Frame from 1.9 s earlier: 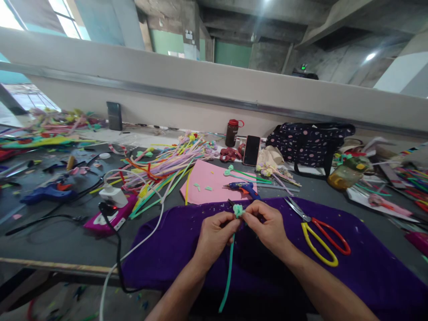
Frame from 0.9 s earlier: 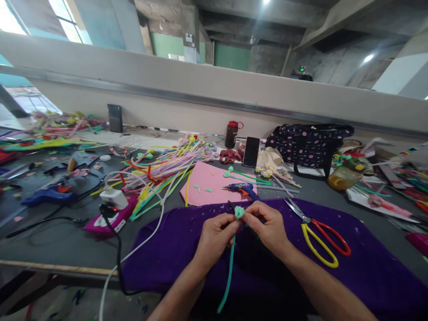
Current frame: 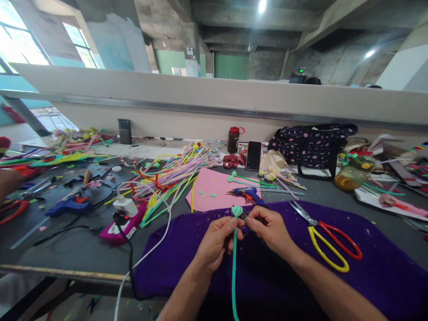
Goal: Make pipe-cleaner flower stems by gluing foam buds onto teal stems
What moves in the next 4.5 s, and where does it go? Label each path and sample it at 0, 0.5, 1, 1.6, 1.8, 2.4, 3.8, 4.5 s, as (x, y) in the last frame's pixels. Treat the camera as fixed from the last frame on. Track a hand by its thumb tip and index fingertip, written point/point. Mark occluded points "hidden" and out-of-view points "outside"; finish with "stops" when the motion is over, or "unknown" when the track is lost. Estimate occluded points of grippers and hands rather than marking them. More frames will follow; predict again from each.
teal pipe-cleaner stem with mint foam bud: (235, 248) (241, 247) (247, 249) (241, 247) (240, 248) (236, 248) (258, 232) (255, 232)
small mint foam petal: (213, 194) (213, 194) (213, 194) (213, 194) (213, 194) hidden (258, 199) (257, 203)
left hand: (236, 219)/(244, 222) (238, 220)/(244, 219) (239, 222)/(243, 223) (236, 222)/(238, 226) (237, 224)/(241, 228) (236, 228)/(239, 232) (256, 202)/(257, 208) (256, 204)/(254, 211)
right hand: (248, 220)/(251, 227) (237, 231)/(238, 241) (238, 230)/(236, 239) (247, 224)/(246, 231) (243, 210)/(241, 213) (213, 197)/(213, 197) (262, 199)/(260, 201) (260, 202)/(257, 205)

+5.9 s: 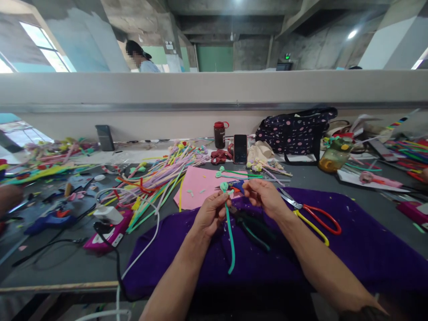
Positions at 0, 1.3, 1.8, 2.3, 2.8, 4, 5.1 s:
teal pipe-cleaner stem with mint foam bud: (229, 224) (226, 221) (226, 221) (226, 219) (225, 210) (225, 209) (225, 213)
blue hot glue gun with orange trigger: (237, 185) (243, 180) (250, 173) (252, 179) (249, 200) stops
small mint foam petal: (231, 193) (224, 191) (222, 191) (220, 192) (218, 189) hidden hidden
left hand: (229, 195)/(230, 203) (223, 194)/(222, 199) (221, 194)/(220, 200) stops
right hand: (248, 183)/(244, 190) (249, 186)/(249, 188) (254, 184)/(249, 180) (246, 199)/(245, 192) (247, 213)/(246, 198) stops

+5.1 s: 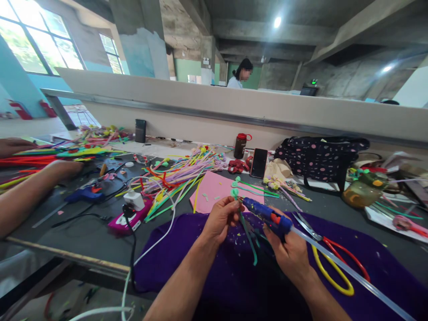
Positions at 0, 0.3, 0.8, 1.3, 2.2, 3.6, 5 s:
teal pipe-cleaner stem with mint foam bud: (244, 223) (243, 225) (241, 226) (240, 226) (233, 229) (248, 250) (233, 251)
blue hot glue gun with orange trigger: (269, 217) (269, 216) (269, 216) (268, 216) (257, 195) (257, 202) (257, 202)
small mint foam petal: hidden hidden hidden hidden (236, 199) (259, 220) hidden
left hand: (241, 203)/(238, 206) (241, 203)/(238, 208) (241, 204)/(237, 209) (241, 203)/(237, 208) (234, 203)/(231, 208) (257, 221)/(256, 229) (262, 233)/(265, 244)
right hand: (267, 230)/(267, 211) (268, 229)/(268, 210) (268, 230)/(267, 212) (268, 230)/(266, 213) (258, 203)/(258, 199) (267, 223)/(263, 223) (272, 224)/(271, 229)

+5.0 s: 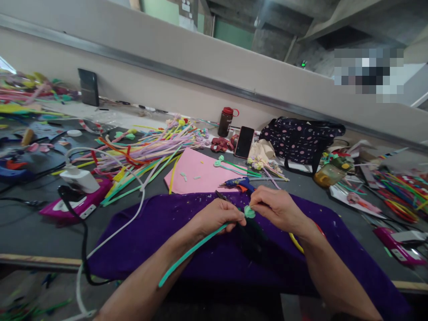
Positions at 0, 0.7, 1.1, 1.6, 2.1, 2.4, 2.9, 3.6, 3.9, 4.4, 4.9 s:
teal pipe-cleaner stem with mint foam bud: (211, 235) (211, 236) (211, 236) (211, 236) (214, 233) (218, 228) (226, 226) (227, 226) (226, 226) (228, 231) (228, 233)
left hand: (244, 216)/(246, 226) (243, 216)/(246, 228) (244, 216)/(246, 227) (242, 216)/(246, 225) (242, 208)/(245, 217) (241, 201)/(239, 213) (240, 202)/(238, 209) (240, 202)/(238, 209) (239, 201)/(237, 209) (243, 205)/(241, 213) (245, 205)/(241, 215)
right hand: (255, 206)/(254, 211) (254, 207)/(253, 211) (256, 208)/(254, 213) (257, 208)/(254, 212) (264, 195)/(252, 192) (251, 198)/(244, 189) (250, 199)/(251, 194) (243, 202)/(244, 202) (247, 197)/(245, 200) (246, 198)/(240, 191) (245, 200)/(240, 195)

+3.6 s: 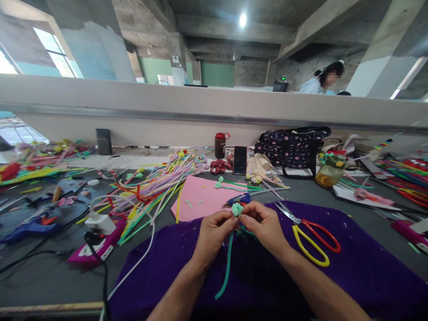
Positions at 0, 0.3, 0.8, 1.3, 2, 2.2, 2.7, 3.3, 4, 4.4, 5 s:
teal pipe-cleaner stem with mint foam bud: (230, 244) (229, 245) (232, 249) (232, 251) (230, 248) (232, 247) (234, 252) (233, 248) stops
left hand: (238, 219)/(238, 226) (237, 218)/(238, 227) (241, 221)/(242, 230) (243, 221)/(243, 232) (238, 219)/(238, 226) (238, 219)/(238, 228) (245, 225)/(245, 232) (241, 222)/(241, 230) (239, 221)/(233, 225) stops
right hand: (241, 218)/(242, 218) (243, 214)/(243, 217) (242, 215)/(238, 208) (243, 216)/(238, 213) (249, 212)/(239, 211) (241, 225)/(238, 210) (244, 215)/(240, 215) (255, 203)/(244, 203) (241, 219)/(237, 217) (237, 220)/(237, 220) (239, 215)/(241, 220)

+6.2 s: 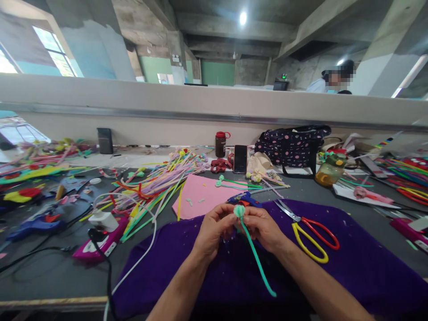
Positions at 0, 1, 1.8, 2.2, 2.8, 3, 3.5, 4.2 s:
teal pipe-cleaner stem with mint foam bud: (251, 242) (255, 251) (259, 243) (250, 244) (246, 239) (243, 237) (239, 241) (247, 244)
left hand: (236, 216)/(236, 211) (241, 227)/(241, 222) (241, 222)/(242, 212) (240, 220)/(239, 215) (238, 218)/(240, 217) (235, 215)/(237, 215) (239, 218)/(239, 222) (236, 218)/(238, 218)
right hand: (243, 218)/(245, 226) (242, 230)/(244, 234) (244, 219)/(243, 225) (239, 220)/(241, 229) (237, 220)/(238, 229) (238, 217)/(238, 224) (243, 214)/(240, 214) (233, 226)/(232, 233)

